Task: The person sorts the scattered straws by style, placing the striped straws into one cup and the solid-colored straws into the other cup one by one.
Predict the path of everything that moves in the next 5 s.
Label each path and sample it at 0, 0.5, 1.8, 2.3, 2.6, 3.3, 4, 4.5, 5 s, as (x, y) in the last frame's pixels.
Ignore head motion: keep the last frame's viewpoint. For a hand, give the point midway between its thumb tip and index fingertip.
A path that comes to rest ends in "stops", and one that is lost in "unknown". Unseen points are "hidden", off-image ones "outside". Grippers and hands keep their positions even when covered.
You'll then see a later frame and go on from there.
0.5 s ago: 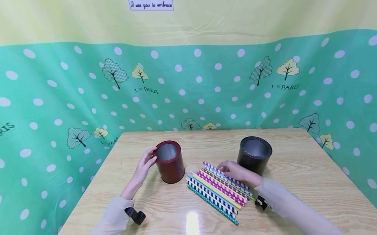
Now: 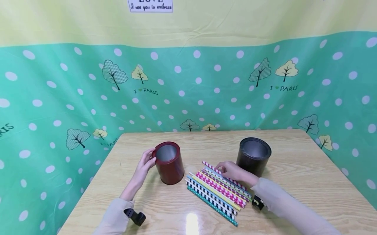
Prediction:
pink and white striped straw: (224, 175) (223, 173) (203, 152) (199, 145) (195, 140) (184, 136) (174, 155) stops
right hand: (216, 173) (216, 171) (202, 153) (196, 145) (193, 141) (181, 137) (180, 141) (192, 153) (203, 165)

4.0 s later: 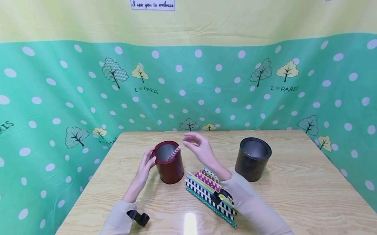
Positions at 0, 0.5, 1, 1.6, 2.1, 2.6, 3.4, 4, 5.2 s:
white straw with red pattern: (211, 176) (211, 176) (211, 176) (211, 176) (211, 176) (211, 176) (225, 182) (225, 178) (210, 160)
right hand: (181, 140) (193, 152) (204, 165) (211, 174) (214, 178) (215, 179) (215, 178) (214, 174) (205, 153)

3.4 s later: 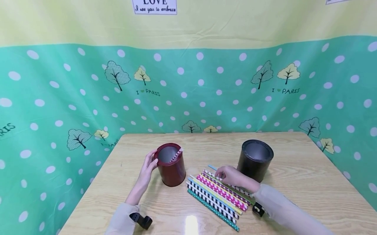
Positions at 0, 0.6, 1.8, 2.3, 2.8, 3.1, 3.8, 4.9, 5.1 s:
white straw with red pattern: (228, 183) (228, 179) (212, 162) (207, 157) (202, 150) (197, 147) (187, 141) (176, 154) (176, 154)
right hand: (217, 180) (216, 176) (207, 155) (203, 151) (199, 146) (197, 142) (189, 137) (195, 154) (197, 161)

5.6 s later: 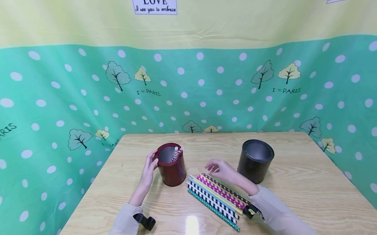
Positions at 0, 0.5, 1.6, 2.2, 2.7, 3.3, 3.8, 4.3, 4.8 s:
dark purple patterned straw: (226, 187) (226, 187) (227, 187) (228, 187) (227, 187) (228, 185) (226, 182) (224, 178) (217, 171)
right hand: (205, 173) (211, 179) (215, 184) (215, 183) (215, 183) (215, 182) (214, 180) (213, 177) (209, 168)

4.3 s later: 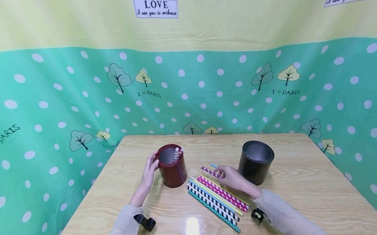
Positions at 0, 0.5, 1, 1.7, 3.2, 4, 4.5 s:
dark purple patterned straw: (224, 179) (218, 172) (207, 163) (192, 147) (182, 146) (177, 158) (177, 158)
right hand: (214, 178) (209, 169) (202, 158) (192, 143) (182, 142) (192, 156) (200, 169)

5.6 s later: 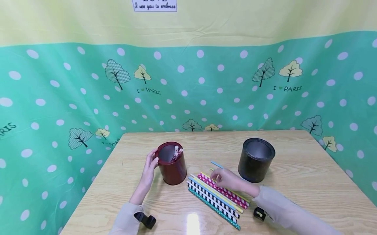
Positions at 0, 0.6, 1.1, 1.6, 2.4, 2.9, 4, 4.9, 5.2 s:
pink and white striped straw: (224, 189) (224, 188) (225, 188) (224, 188) (221, 185) (216, 180) (193, 160) (184, 148) (182, 146)
right hand: (211, 183) (212, 186) (213, 185) (212, 185) (211, 180) (210, 175) (196, 153) (185, 143) (184, 141)

